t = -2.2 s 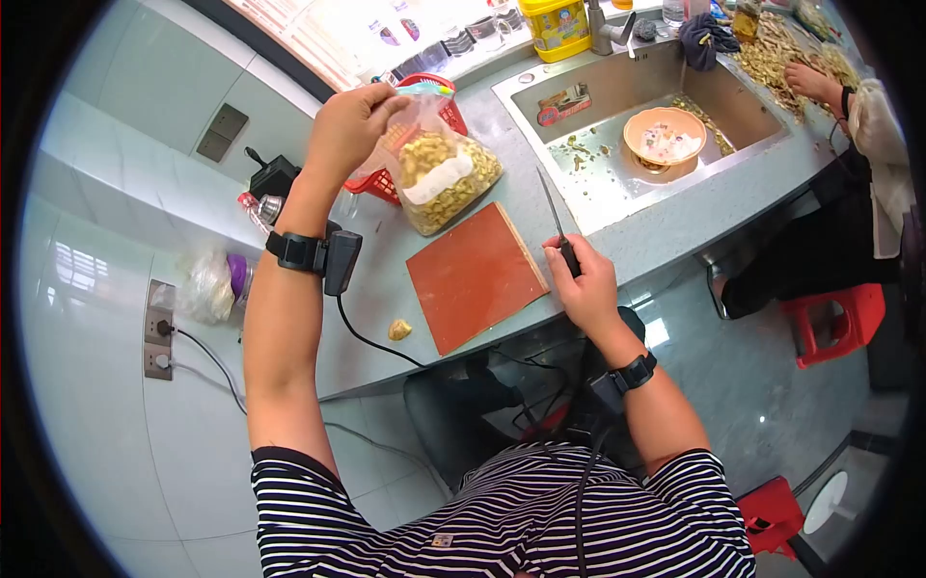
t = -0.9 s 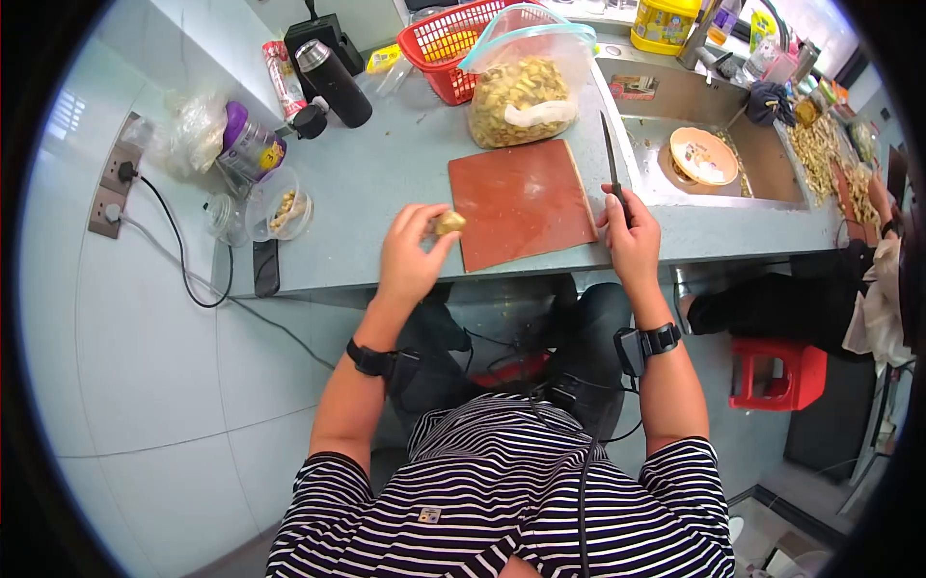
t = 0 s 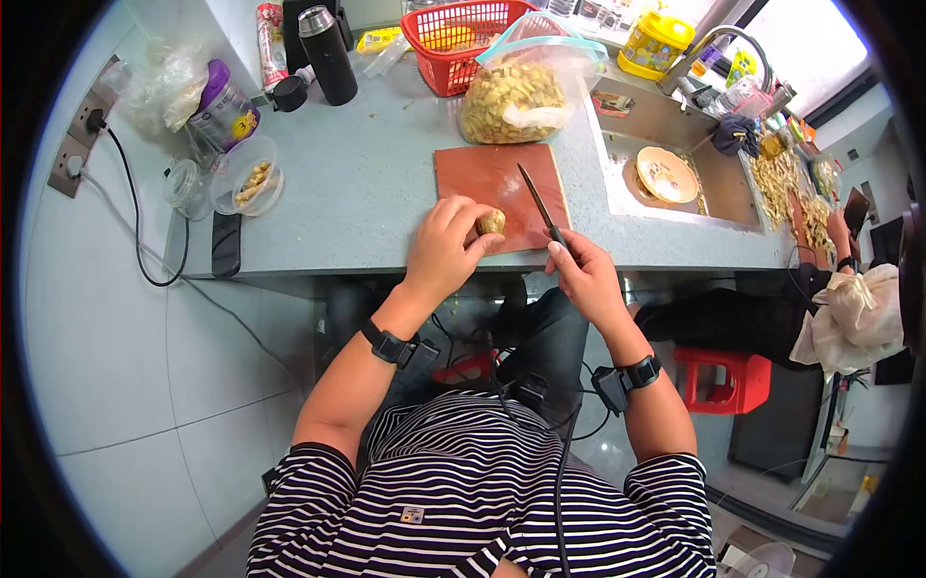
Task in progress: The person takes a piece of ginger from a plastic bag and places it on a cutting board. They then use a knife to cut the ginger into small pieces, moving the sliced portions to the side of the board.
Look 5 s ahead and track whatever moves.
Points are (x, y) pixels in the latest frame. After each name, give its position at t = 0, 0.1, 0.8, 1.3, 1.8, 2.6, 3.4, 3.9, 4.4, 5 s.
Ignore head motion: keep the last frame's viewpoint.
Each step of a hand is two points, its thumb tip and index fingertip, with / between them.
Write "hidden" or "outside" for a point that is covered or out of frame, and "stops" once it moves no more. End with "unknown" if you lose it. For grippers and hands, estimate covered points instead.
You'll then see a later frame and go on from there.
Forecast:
black-handled knife: (546, 215) (544, 223) (536, 238) (530, 238) (525, 237) (518, 233) (511, 228) (519, 236) (517, 237) (506, 230)
piece of ginger: (491, 223) (490, 222) (497, 217) (507, 205) (509, 203) (496, 212) (494, 212) (503, 213) (503, 211) (501, 206)
right hand: (549, 247)/(542, 236) (548, 252)/(544, 239) (549, 263)/(543, 240) (548, 265)/(542, 242) (545, 268)/(534, 234) (537, 265)/(531, 241) (527, 260)/(523, 239) (536, 270)/(531, 245) (534, 270)/(530, 243) (527, 263)/(524, 239)

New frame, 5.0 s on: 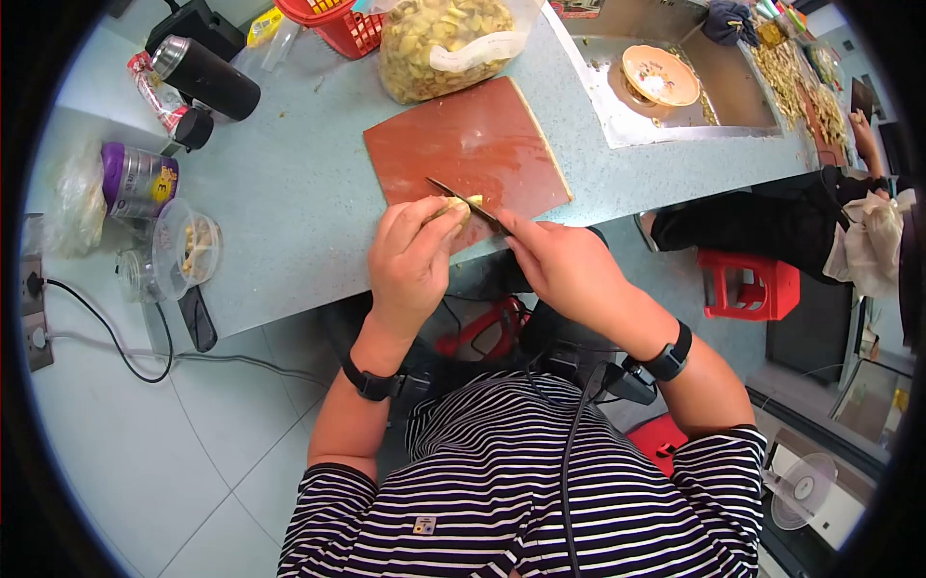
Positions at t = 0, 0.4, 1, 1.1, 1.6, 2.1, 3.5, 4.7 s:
right hand: (515, 248)/(504, 216) (508, 246)/(497, 215) (522, 260)/(508, 223) (522, 260)/(510, 221) (509, 246)/(498, 213) (518, 257)/(507, 221) (522, 252)/(513, 222) (523, 263)/(516, 233)

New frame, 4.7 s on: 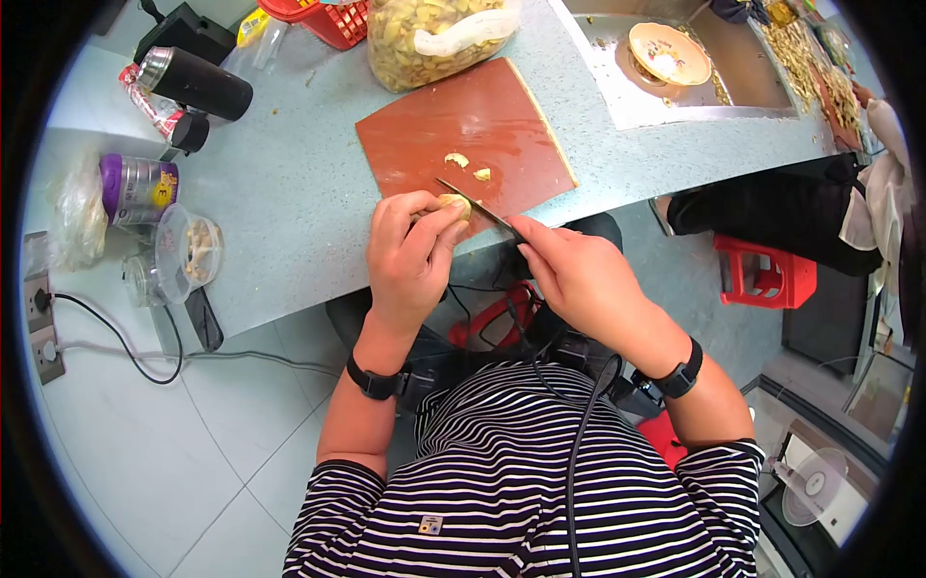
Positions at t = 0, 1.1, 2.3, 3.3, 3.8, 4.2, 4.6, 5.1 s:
black-handled knife: (489, 214) (491, 217) (494, 205) (489, 214) (479, 209) (467, 202) (476, 214) (482, 219)
right hand: (526, 256)/(518, 223) (526, 264)/(518, 228) (524, 247)/(512, 211) (525, 254)/(509, 217) (511, 248)/(501, 217) (497, 239)/(493, 209) (504, 249)/(501, 216) (514, 255)/(511, 226)

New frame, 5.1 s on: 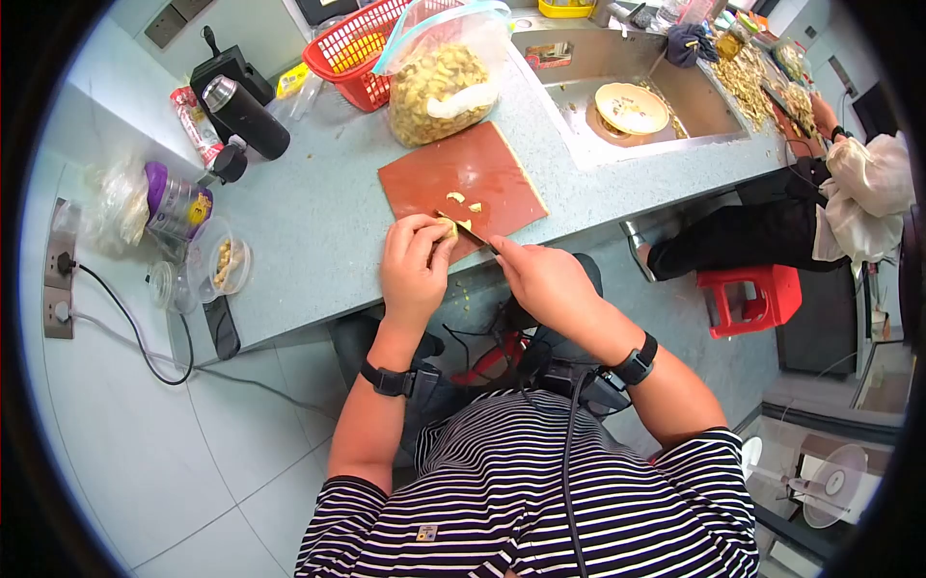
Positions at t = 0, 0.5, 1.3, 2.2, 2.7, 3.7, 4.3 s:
right hand: (500, 263)/(497, 243) (504, 260)/(497, 243) (506, 265)/(497, 248) (492, 258)/(482, 230) (506, 269)/(494, 247) (494, 271)/(490, 248) (514, 260)/(506, 239)

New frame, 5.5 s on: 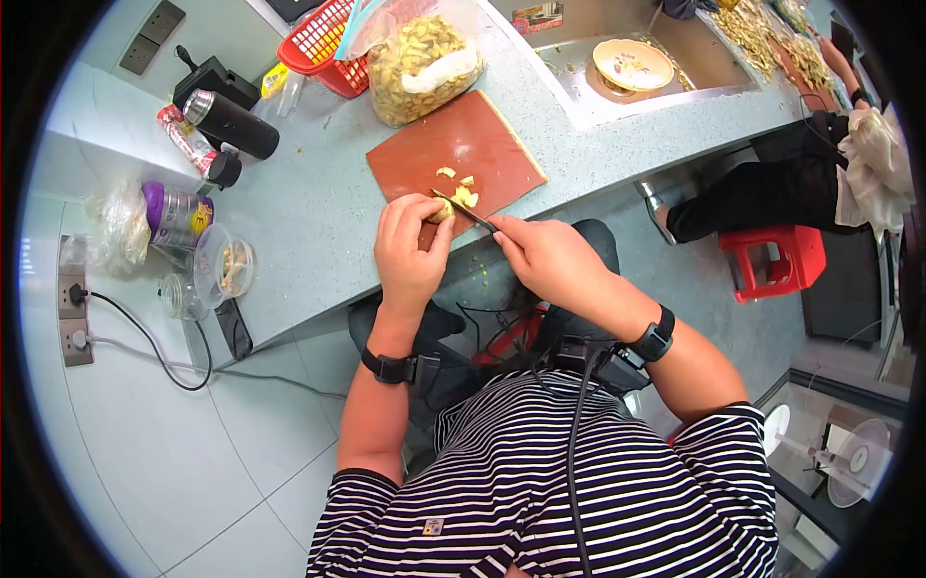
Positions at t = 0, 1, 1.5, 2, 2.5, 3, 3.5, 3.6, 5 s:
black-handled knife: (472, 215) (479, 208) (480, 211) (474, 211) (458, 204) (461, 207) (466, 215) (463, 212) (484, 198)
right hand: (499, 240)/(491, 222) (509, 240)/(501, 224) (512, 241)/(505, 223) (505, 241)/(497, 218) (478, 230)/(486, 218) (484, 235)/(487, 215) (490, 243)/(497, 229) (488, 240)/(495, 227) (504, 228)/(501, 210)

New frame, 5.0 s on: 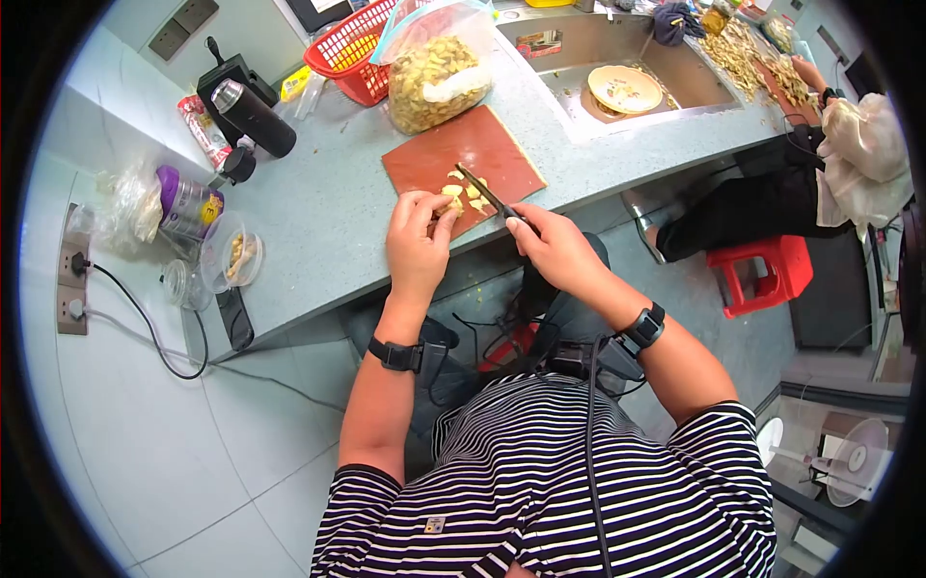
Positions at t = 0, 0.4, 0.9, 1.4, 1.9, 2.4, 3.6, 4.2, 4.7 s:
black-handled knife: (491, 197) (483, 212) (481, 214) (477, 214) (469, 212) (473, 209) (480, 217) (479, 217) (464, 207)
right hand: (509, 223)/(505, 210) (510, 238)/(498, 218) (509, 244)/(499, 228) (502, 241)/(499, 223) (489, 235)/(492, 219) (498, 233)/(499, 220) (510, 246)/(499, 229) (506, 248)/(498, 226) (485, 232)/(483, 215)

